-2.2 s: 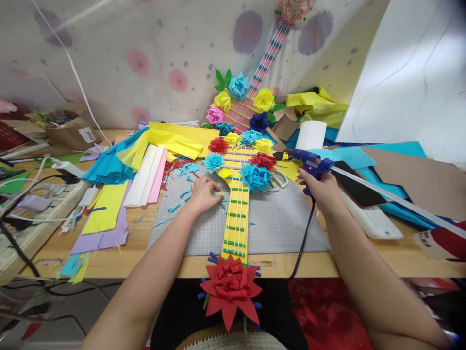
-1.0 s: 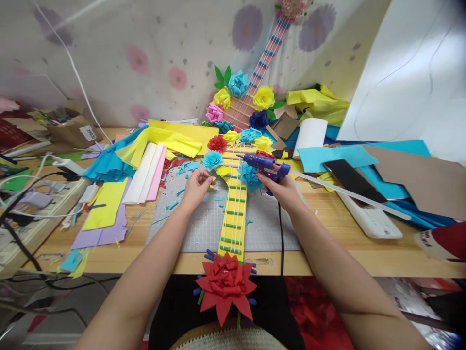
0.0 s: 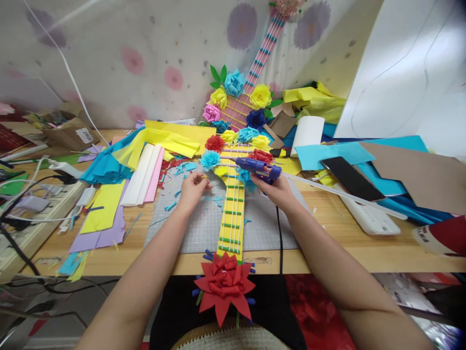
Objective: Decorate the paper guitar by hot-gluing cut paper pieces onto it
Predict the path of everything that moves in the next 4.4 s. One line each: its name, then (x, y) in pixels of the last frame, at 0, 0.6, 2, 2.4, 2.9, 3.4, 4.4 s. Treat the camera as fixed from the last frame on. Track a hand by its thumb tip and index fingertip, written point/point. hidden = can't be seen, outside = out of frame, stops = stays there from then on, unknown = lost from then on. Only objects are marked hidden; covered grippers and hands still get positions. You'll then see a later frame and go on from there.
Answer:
blue hot glue gun: (260, 169) (240, 181) (237, 182) (246, 179) (317, 149) (295, 167) (297, 167)
small yellow paper piece: (208, 176) (211, 178) (214, 179) (216, 179) (212, 173) (212, 173) (219, 181)
left hand: (208, 179)/(206, 178) (211, 181)/(210, 185) (214, 183)/(212, 188) (216, 183)/(215, 186) (214, 174)/(214, 174) (216, 174)/(209, 175) (222, 183)/(212, 187)
right hand: (251, 178)/(253, 178) (236, 189)/(242, 188) (234, 191)/(241, 190) (239, 185)/(244, 185) (303, 156)/(302, 164) (286, 173)/(292, 174) (246, 170)/(250, 172)

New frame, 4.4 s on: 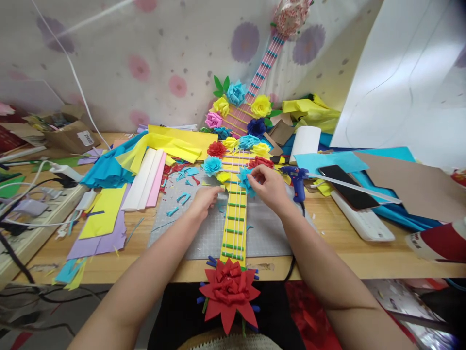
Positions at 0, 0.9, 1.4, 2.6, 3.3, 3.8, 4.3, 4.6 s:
small yellow paper piece: hidden hidden hidden hidden hidden (211, 191) (208, 182) (208, 186)
left hand: (225, 188)/(215, 193) (221, 186)/(213, 185) (220, 183)/(211, 183) (218, 182)/(218, 182) (210, 190)/(208, 187) (212, 192)/(211, 191) (209, 181)/(200, 173) (208, 184)/(202, 177)
right hand: (249, 177)/(253, 179) (256, 175)/(258, 179) (258, 174)/(260, 178) (256, 174)/(259, 178) (255, 180)/(258, 183) (276, 194)/(283, 197) (301, 195)/(316, 202) (291, 186)/(302, 189)

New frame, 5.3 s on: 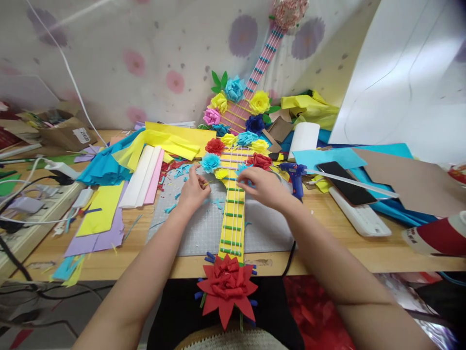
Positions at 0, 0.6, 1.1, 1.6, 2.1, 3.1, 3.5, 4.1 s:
blue hot glue gun: (295, 172) (295, 172) (295, 172) (295, 172) (296, 173) (233, 181) stops
left hand: (207, 187)/(202, 167) (207, 190)/(206, 175) (211, 183)/(212, 184) (208, 180)/(202, 177) (207, 180)/(201, 180) (208, 182)/(202, 183) stops
right hand: (240, 184)/(240, 185) (209, 179)/(209, 180) (210, 183)/(210, 185) (234, 178)/(233, 176) (289, 180)/(300, 186) (228, 188)/(231, 184) stops

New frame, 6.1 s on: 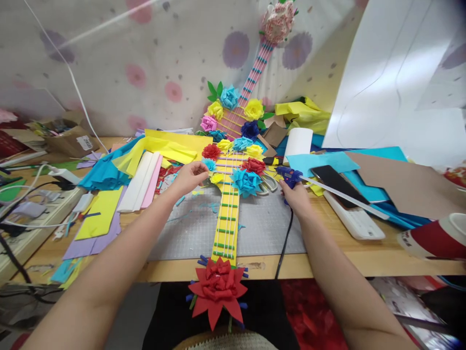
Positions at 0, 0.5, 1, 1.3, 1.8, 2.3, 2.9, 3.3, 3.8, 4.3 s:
small yellow paper piece: (210, 174) (212, 179) (216, 179) (213, 178) (213, 179) (219, 176) stops
left hand: (210, 175)/(208, 173) (210, 183)/(209, 180) (211, 190)/(213, 189) (209, 191)/(215, 169) (204, 182)/(209, 173) (221, 180)/(223, 178) (217, 176)/(218, 177) unknown
right hand: (279, 180)/(283, 182) (276, 194)/(289, 200) (223, 184)/(221, 176) (217, 186)/(214, 178) (235, 175)/(235, 168) (236, 174)/(236, 170) (229, 174)/(227, 170) (225, 173)/(226, 170) (224, 175)/(224, 172) (225, 176)/(223, 173)

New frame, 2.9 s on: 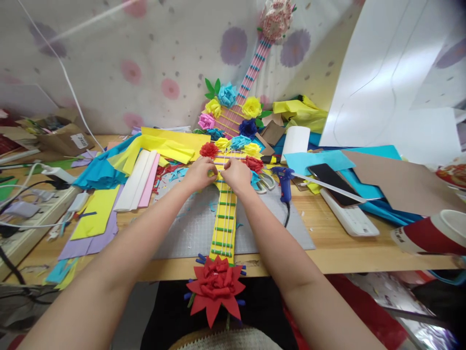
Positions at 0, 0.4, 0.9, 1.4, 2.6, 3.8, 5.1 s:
blue hot glue gun: (284, 176) (284, 176) (284, 176) (284, 176) (284, 176) (284, 176) (232, 182)
right hand: (227, 173)/(225, 169) (223, 172)/(224, 168) (222, 174)/(222, 171) (223, 175)/(221, 172) (231, 171)/(231, 162) (273, 195)/(279, 198) (225, 191)/(228, 186)

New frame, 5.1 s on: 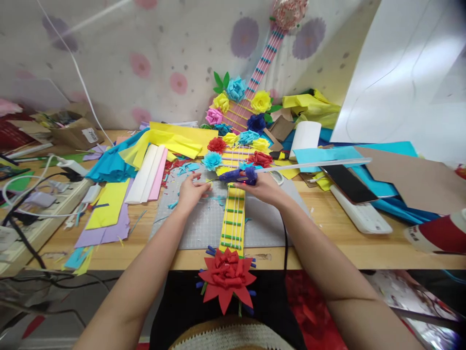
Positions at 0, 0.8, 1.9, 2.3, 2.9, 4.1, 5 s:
blue hot glue gun: (241, 176) (237, 181) (272, 167) (298, 165) (295, 170) stops
small yellow paper piece: (209, 183) (210, 183) (209, 181) (212, 176) (213, 178) (219, 182) (223, 181)
left hand: (211, 183)/(201, 174) (213, 182)/(203, 174) (212, 180)/(202, 170) (214, 176)/(204, 165) (214, 179)/(203, 173) (218, 182)/(212, 184) (223, 182)/(219, 182)
right hand: (234, 184)/(236, 181) (230, 188)/(232, 186) (262, 175)/(265, 178) (290, 170)/(292, 174) (291, 183)/(301, 179) (236, 189)/(238, 191) (226, 182)/(227, 187)

